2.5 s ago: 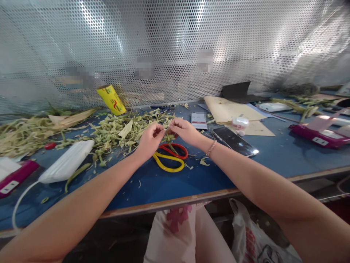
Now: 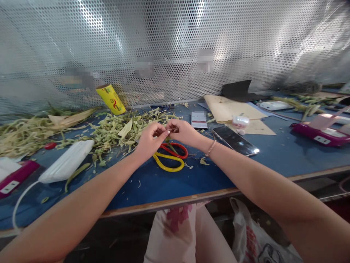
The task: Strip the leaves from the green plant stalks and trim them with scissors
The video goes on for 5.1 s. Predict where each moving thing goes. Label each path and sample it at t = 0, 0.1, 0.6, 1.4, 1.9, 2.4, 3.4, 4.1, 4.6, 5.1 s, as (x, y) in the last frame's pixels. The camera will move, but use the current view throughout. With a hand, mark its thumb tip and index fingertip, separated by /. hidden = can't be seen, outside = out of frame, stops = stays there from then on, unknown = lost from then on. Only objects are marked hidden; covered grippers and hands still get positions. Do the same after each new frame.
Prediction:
left hand: (168, 132)/(165, 134) (168, 132)/(164, 134) (165, 131)/(163, 133) (165, 129)/(164, 131) (165, 129)/(164, 132) (165, 131)/(164, 133) (163, 128)/(162, 130) (165, 128)/(161, 131) (160, 125)/(157, 129) (163, 129)/(161, 131)

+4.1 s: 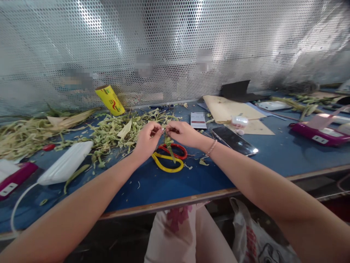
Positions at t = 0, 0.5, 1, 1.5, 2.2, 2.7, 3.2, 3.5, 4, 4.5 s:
green plant stalk: (167, 140) (162, 138) (163, 137) (165, 142) (162, 138) (162, 132) (163, 136) (163, 134) stops
left hand: (164, 129)/(161, 132) (160, 126)/(156, 130) (162, 129)/(160, 132) (161, 134)/(160, 136) (155, 127)/(155, 129) (160, 125)/(161, 128) (166, 132)/(166, 134) (165, 130)/(163, 134) (165, 126)/(158, 134) (165, 127)/(161, 134)

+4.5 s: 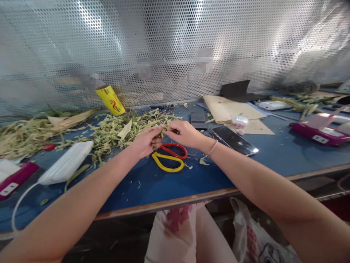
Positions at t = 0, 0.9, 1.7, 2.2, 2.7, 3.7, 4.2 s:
right hand: (166, 132)/(175, 135) (167, 132)/(175, 134) (168, 131)/(172, 135) (167, 132)/(172, 136) (166, 133)/(170, 138) (168, 140)/(170, 143) (168, 133)/(174, 137)

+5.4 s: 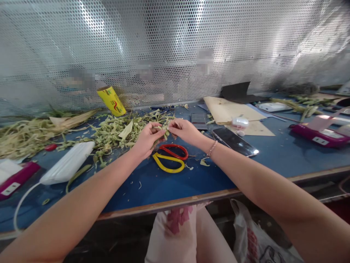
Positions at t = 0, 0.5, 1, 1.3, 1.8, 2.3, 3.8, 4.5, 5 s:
scissors with red and yellow handles: (165, 156) (165, 156) (165, 156) (165, 156) (165, 156) (165, 156) (165, 155) (164, 139) (163, 136)
green plant stalk: (165, 134) (166, 136) (166, 135) (166, 134) (168, 135) (169, 134) (146, 133) (117, 121) (133, 124)
left hand: (167, 130)/(160, 127) (168, 133)/(160, 129) (168, 130)/(163, 130) (167, 131)/(165, 131) (171, 134)/(168, 132) (170, 132)/(168, 133) (145, 123)/(146, 124) (117, 120)/(116, 121) (129, 118)/(129, 121)
right hand: (168, 129)/(171, 132) (167, 133)/(170, 133) (167, 130)/(170, 132) (169, 128)/(173, 135) (171, 130)/(175, 137) (171, 130)/(176, 136) (172, 161)/(165, 149) (170, 146)/(167, 137) (164, 143)/(168, 132)

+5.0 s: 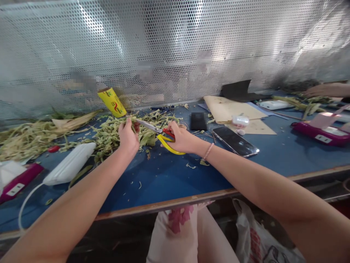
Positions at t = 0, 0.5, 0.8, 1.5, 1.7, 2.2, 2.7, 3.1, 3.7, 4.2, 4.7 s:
green plant stalk: (133, 125) (137, 125) (138, 125) (138, 125) (138, 125) (138, 126) (138, 126) (138, 126) (138, 126) (140, 126) (142, 127)
left hand: (129, 119)/(129, 122) (132, 118)/(136, 121) (135, 119)/(138, 121) (136, 118)/(139, 121) (137, 119)/(140, 121) (138, 120)/(140, 122) (137, 119)/(141, 121) (137, 120)/(140, 121) (137, 119)/(140, 121) (138, 119)/(140, 122) (140, 119)/(141, 123)

